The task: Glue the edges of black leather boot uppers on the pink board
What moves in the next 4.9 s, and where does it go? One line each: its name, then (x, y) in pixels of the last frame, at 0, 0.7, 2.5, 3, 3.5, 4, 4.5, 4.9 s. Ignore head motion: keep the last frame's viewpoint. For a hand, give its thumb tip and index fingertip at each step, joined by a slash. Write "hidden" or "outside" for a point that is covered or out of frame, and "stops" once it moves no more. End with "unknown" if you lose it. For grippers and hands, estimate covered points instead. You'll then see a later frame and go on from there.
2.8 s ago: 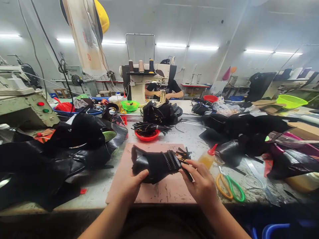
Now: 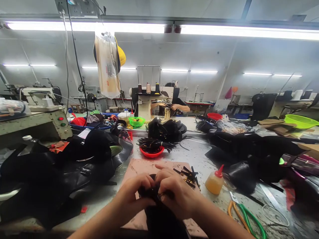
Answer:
black leather boot upper: (162, 212) (151, 209) hidden hidden hidden hidden hidden hidden
black leather boot upper: hidden hidden (158, 126) (154, 123) (152, 173) (169, 179) (159, 188) (161, 202)
left hand: (155, 203)/(148, 198) (155, 203)/(159, 204) unknown
right hand: (162, 197)/(160, 198) (167, 192)/(158, 190) (166, 121)/(167, 120) (155, 115)/(153, 114) (177, 167)/(168, 166) (167, 138)/(169, 145) (161, 172)/(161, 155) (166, 187)/(157, 179)

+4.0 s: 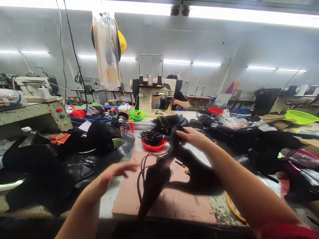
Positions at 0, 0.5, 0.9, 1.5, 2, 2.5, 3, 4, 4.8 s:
black leather boot upper: (174, 169) (164, 178) (165, 191) (163, 178) (162, 177) (162, 177) (162, 178) (150, 181) (159, 187)
left hand: (117, 170)/(142, 168) (152, 169)/(156, 167) (158, 167)/(167, 163) (150, 205)/(155, 195) (151, 219)/(160, 200) (151, 214)/(157, 196) (150, 224)/(159, 199) (159, 218)/(159, 202) (148, 171)/(148, 169)
right hand: (172, 130)/(174, 137) (167, 163)/(165, 147) (170, 177)/(161, 170) (166, 201)/(162, 196) (166, 204)/(164, 203) (164, 207)/(158, 201) (169, 206)/(164, 201) (155, 191)/(148, 191) (157, 165)/(156, 169)

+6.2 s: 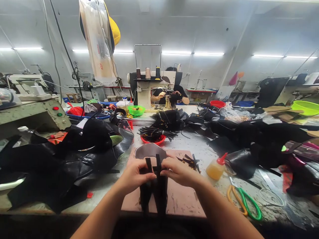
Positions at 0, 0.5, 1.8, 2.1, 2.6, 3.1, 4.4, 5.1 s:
black leather boot upper: (153, 183) (154, 182) (156, 180) (156, 182) (158, 185) (159, 187) (158, 189) (156, 189)
gold zipper slider with black pull tab: hidden hidden (179, 158) (179, 148) (173, 146) (171, 154) (165, 165) (161, 173)
left hand: (158, 175)/(155, 176) (157, 175)/(156, 180) (162, 173)/(160, 177) (163, 173)/(162, 176) (169, 178)/(161, 183) (170, 181)/(163, 183) (170, 178)/(164, 182) (166, 178)/(162, 186)
right hand: (160, 173)/(159, 176) (159, 182)/(161, 184) (180, 161)/(181, 161) (178, 151)/(176, 151) (169, 151)/(167, 150) (166, 157)/(167, 156) (162, 163)/(166, 163) (158, 167)/(160, 171)

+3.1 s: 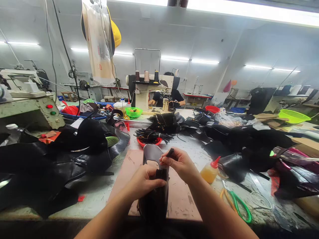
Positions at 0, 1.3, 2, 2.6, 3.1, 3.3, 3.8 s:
gold zipper slider with black pull tab: (167, 156) (161, 167) (157, 175) hidden hidden hidden hidden
left hand: (165, 183)/(158, 185) (165, 180)/(159, 185) (161, 181)/(157, 188) (161, 175)/(160, 181) (162, 177)/(161, 185) (163, 184)/(158, 188) (159, 174)/(154, 185)
right hand: (162, 159)/(162, 158) (158, 166)/(161, 165) (154, 169)/(156, 173) (156, 167)/(158, 172) (156, 168)/(158, 173) (157, 166)/(159, 172) (163, 190)/(159, 171)

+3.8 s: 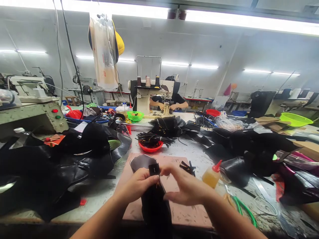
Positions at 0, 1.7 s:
black leather boot upper: (155, 197) (144, 187)
right hand: (165, 192)/(161, 174) (155, 196)/(150, 196)

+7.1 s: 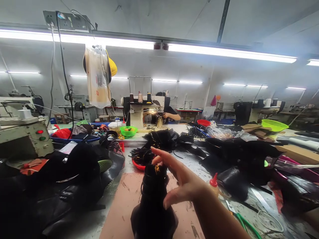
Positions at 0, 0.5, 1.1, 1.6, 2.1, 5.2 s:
black leather boot upper: (154, 206) (162, 207) (155, 215) (155, 219) (161, 186) hidden
gold zipper slider with black pull tab: (157, 169) (160, 172) (162, 180) hidden hidden hidden
right hand: (163, 210)/(153, 149) (158, 188)/(149, 157) (165, 205)/(157, 174) (158, 204)/(161, 200) (155, 181)/(158, 174) (160, 118)/(160, 118)

